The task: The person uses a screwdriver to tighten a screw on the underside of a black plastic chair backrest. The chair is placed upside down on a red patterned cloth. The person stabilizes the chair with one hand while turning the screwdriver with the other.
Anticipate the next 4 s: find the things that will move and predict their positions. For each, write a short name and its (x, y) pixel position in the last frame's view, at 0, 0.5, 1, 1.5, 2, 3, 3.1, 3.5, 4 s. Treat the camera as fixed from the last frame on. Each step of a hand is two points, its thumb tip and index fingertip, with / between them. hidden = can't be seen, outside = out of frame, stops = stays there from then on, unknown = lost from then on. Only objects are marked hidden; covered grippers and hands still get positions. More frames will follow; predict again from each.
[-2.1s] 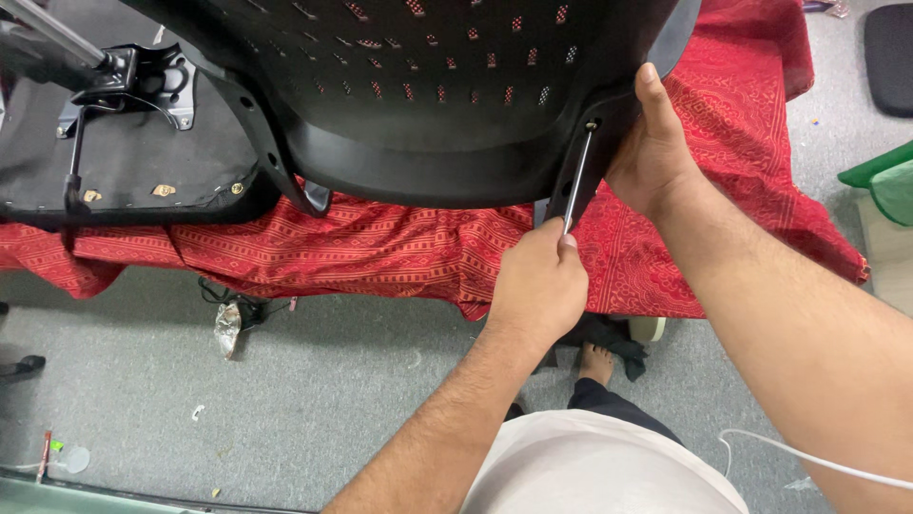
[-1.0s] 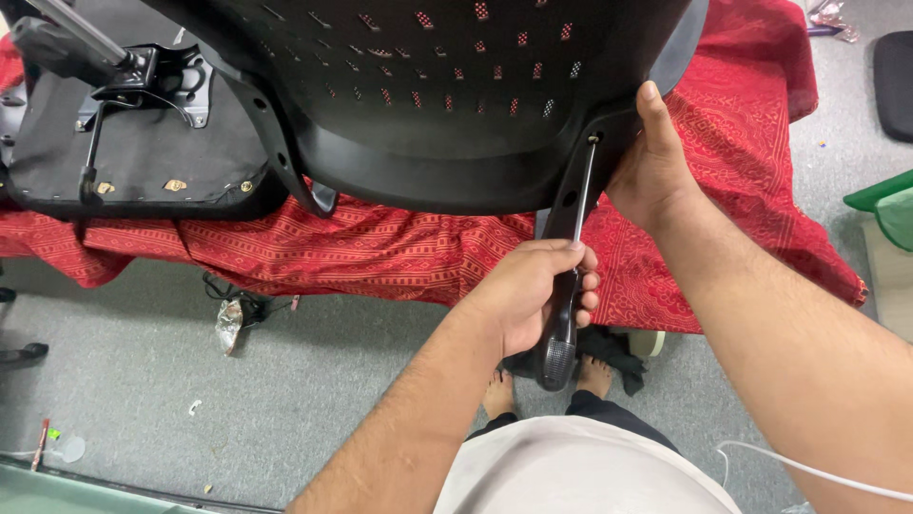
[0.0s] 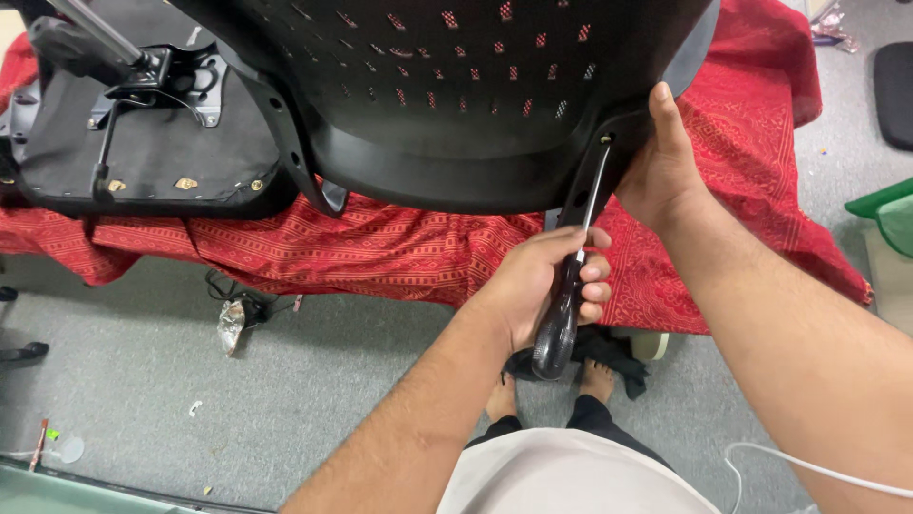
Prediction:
black-handled screwdriver: (578, 263) (585, 256) (587, 257) (596, 264) (582, 270) (548, 273) (541, 272) (519, 267) (542, 277)
black plastic chair backrest: (461, 91) (459, 105) (463, 118) (467, 125) (464, 106) (476, 83) (473, 84) (448, 93) (412, 74)
left hand: (584, 227)/(605, 240) (600, 231)/(609, 251) (590, 227)/(620, 233) (596, 234)/(622, 242) (585, 233)/(624, 239) (561, 239)/(584, 249) (554, 241)/(576, 248) (531, 251)/(558, 263) (555, 265)/(562, 282)
right hand: (666, 88)/(611, 75) (657, 90)/(604, 80) (658, 96)/(597, 86) (662, 104)/(601, 90) (654, 102)/(600, 87) (590, 161)/(622, 108) (594, 153)/(630, 105) (599, 168)/(634, 117) (541, 290)/(541, 270)

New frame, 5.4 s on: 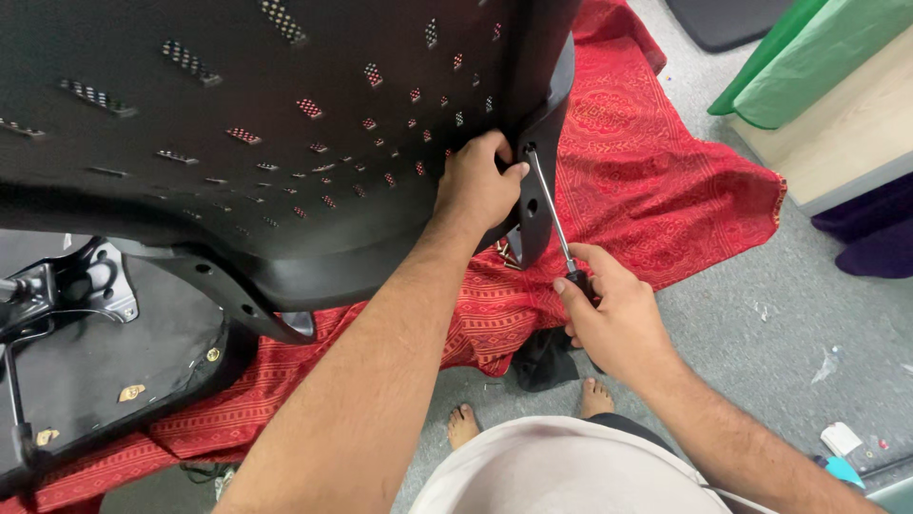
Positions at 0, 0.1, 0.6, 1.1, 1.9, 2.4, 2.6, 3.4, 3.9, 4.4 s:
black plastic chair backrest: (307, 136) (304, 135) (305, 146) (301, 141) (301, 142) (300, 146) (299, 149) (303, 143) (286, 137) (282, 81)
left hand: (526, 166)/(506, 162) (524, 167)/(502, 163) (520, 167)/(502, 163) (521, 170)/(503, 167) (522, 156)/(502, 164) (520, 155)/(504, 162) (522, 155)/(505, 160) (525, 157)/(508, 154) (566, 122)/(570, 119) (542, 121)/(548, 70)
right hand: (558, 286)/(567, 253) (559, 286)/(568, 253) (566, 291)/(572, 257) (565, 287)/(571, 253) (563, 287)/(566, 255) (563, 288)/(567, 257) (561, 288)/(569, 260) (549, 269)/(557, 259) (549, 272)/(549, 253) (557, 267)/(554, 251)

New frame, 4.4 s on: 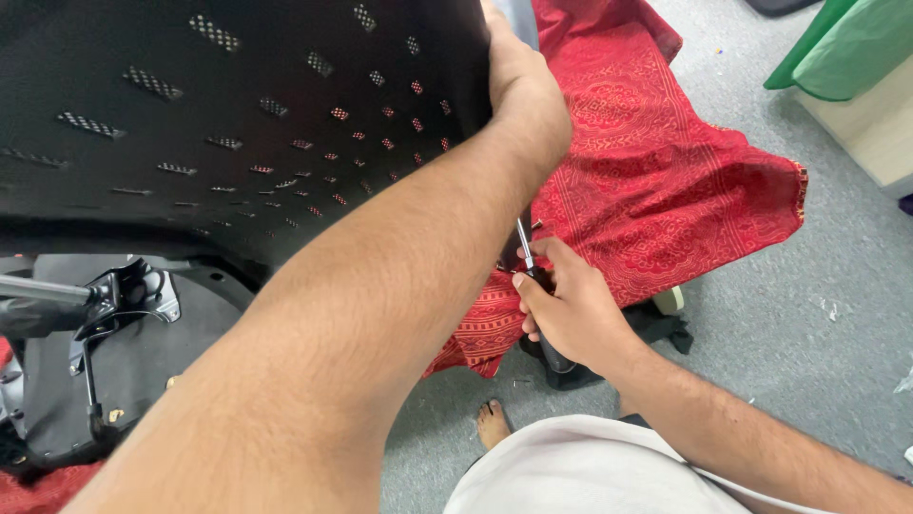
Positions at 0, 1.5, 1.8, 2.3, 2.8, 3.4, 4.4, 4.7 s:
black plastic chair backrest: (264, 121) (276, 133) (276, 128) (276, 125) (276, 124) (280, 125) (281, 153) (287, 174)
left hand: (508, 133)/(514, 80) (519, 130)/(528, 99) (518, 130)/(527, 100) (517, 128)/(525, 101) (515, 126)/(521, 102) (516, 126)/(521, 107) (465, 196)/(458, 182) (480, 179)/(466, 168)
right hand: (515, 280)/(516, 263) (521, 273)/(523, 269) (526, 273)/(510, 267) (526, 283)/(529, 265) (553, 257)/(522, 251) (540, 291)/(536, 261) (542, 298)/(543, 272) (527, 303)/(535, 269)

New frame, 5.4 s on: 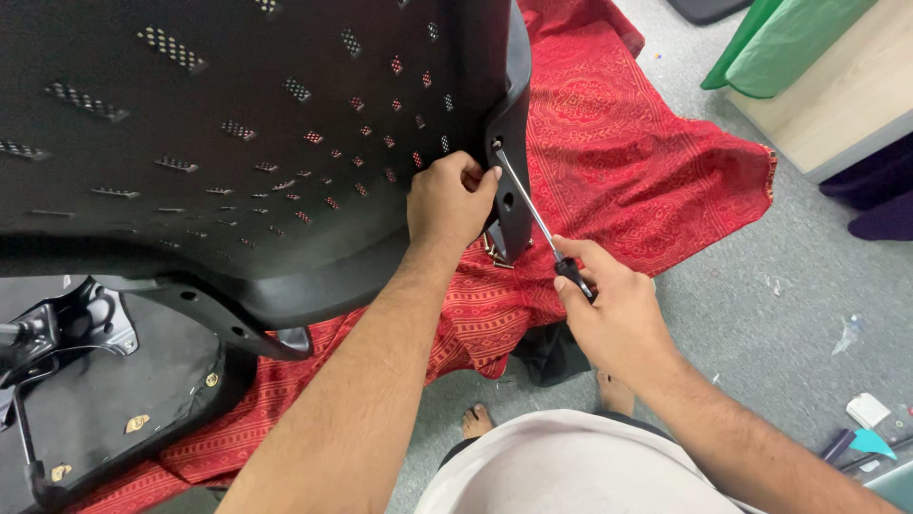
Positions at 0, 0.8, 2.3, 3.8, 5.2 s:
black-handled screwdriver: (561, 261) (566, 256) (533, 255) (523, 259) (526, 255)
black plastic chair backrest: (278, 150) (281, 169) (324, 182) (329, 173) (322, 166)
left hand: (497, 169)/(480, 183) (489, 170)/(469, 176) (514, 193)/(524, 206) (523, 197)/(533, 227) (523, 189)/(537, 216)
right hand: (563, 279)/(558, 236) (565, 288)/(562, 258) (539, 287)/(520, 275) (513, 128)/(513, 104) (545, 224)/(532, 244)

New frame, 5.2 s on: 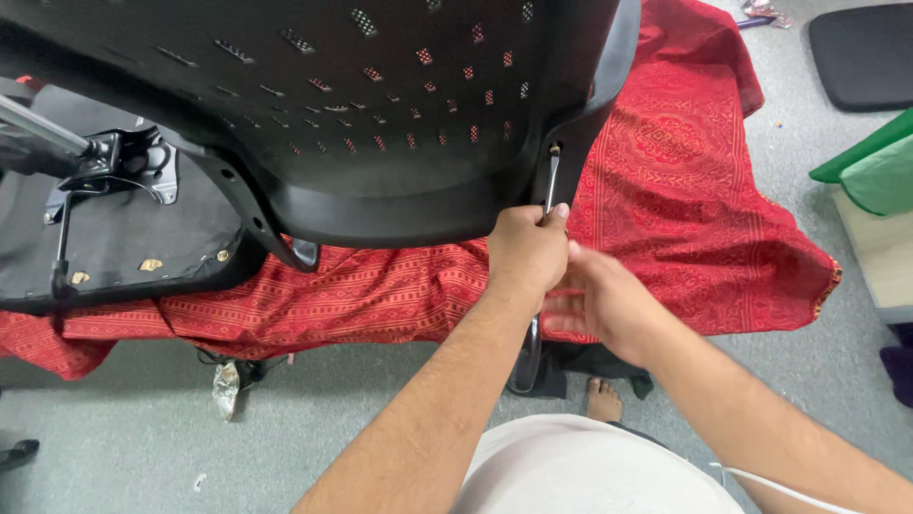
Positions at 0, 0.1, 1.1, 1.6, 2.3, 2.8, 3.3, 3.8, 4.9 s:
black-handled screwdriver: (541, 268) (542, 271) (576, 271) (567, 274) (547, 254) (552, 251) (550, 252) (554, 249) (562, 252)
black plastic chair backrest: (385, 106) (385, 106) (399, 131) (403, 131) (404, 139) (401, 139) (403, 138) (402, 138) (397, 142)
left hand: (565, 205)/(568, 237) (567, 207)/(566, 239) (582, 237)/(602, 261) (573, 251)/(595, 246) (556, 227)/(580, 235) (555, 228)/(580, 236) (554, 227)/(578, 236) (556, 224)/(578, 244) (555, 218)/(585, 238)
right hand: (572, 248)/(551, 261) (551, 314)/(531, 301) (600, 140)/(571, 72) (584, 140)/(561, 73) (583, 126)/(593, 51) (579, 134)/(572, 73) (581, 131)/(578, 72) (577, 123)/(587, 46) (574, 124)/(597, 60)

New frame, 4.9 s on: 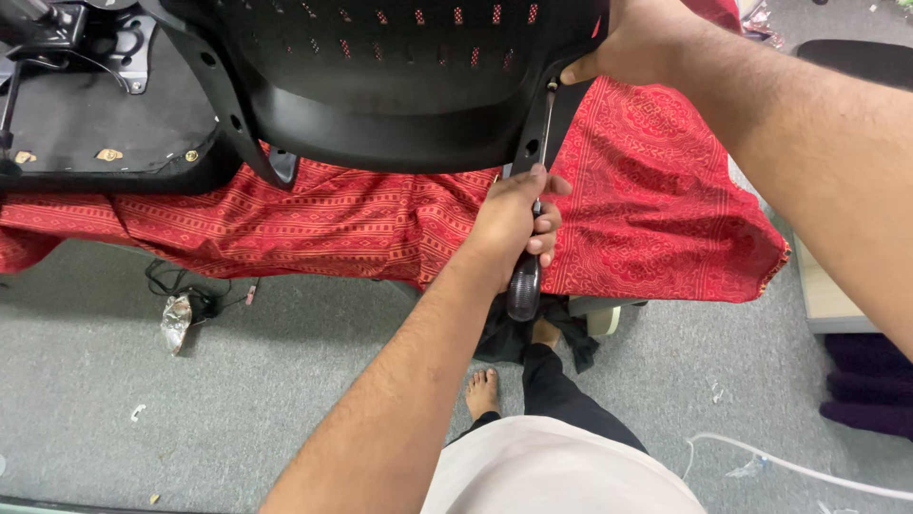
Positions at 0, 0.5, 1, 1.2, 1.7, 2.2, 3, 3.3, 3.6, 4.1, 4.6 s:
left hand: (537, 170)/(563, 196) (538, 176)/(567, 190) (553, 163)/(561, 189) (542, 159)/(573, 165) (554, 166)/(561, 177) (548, 162)/(545, 171) (553, 166)/(585, 164) (546, 167)/(579, 163) (545, 162)/(579, 155) (544, 167)/(575, 152) (540, 164)/(571, 153)
right hand: (571, 85)/(604, 23) (572, 90)/(602, 31) (572, 86)/(596, 13) (575, 86)/(601, 18) (570, 91)/(588, 15) (570, 85)/(594, 17) (573, 98)/(582, 27) (573, 98)/(584, 19) (573, 100)/(584, 13) (572, 99)/(586, 22) (571, 98)/(571, 38)

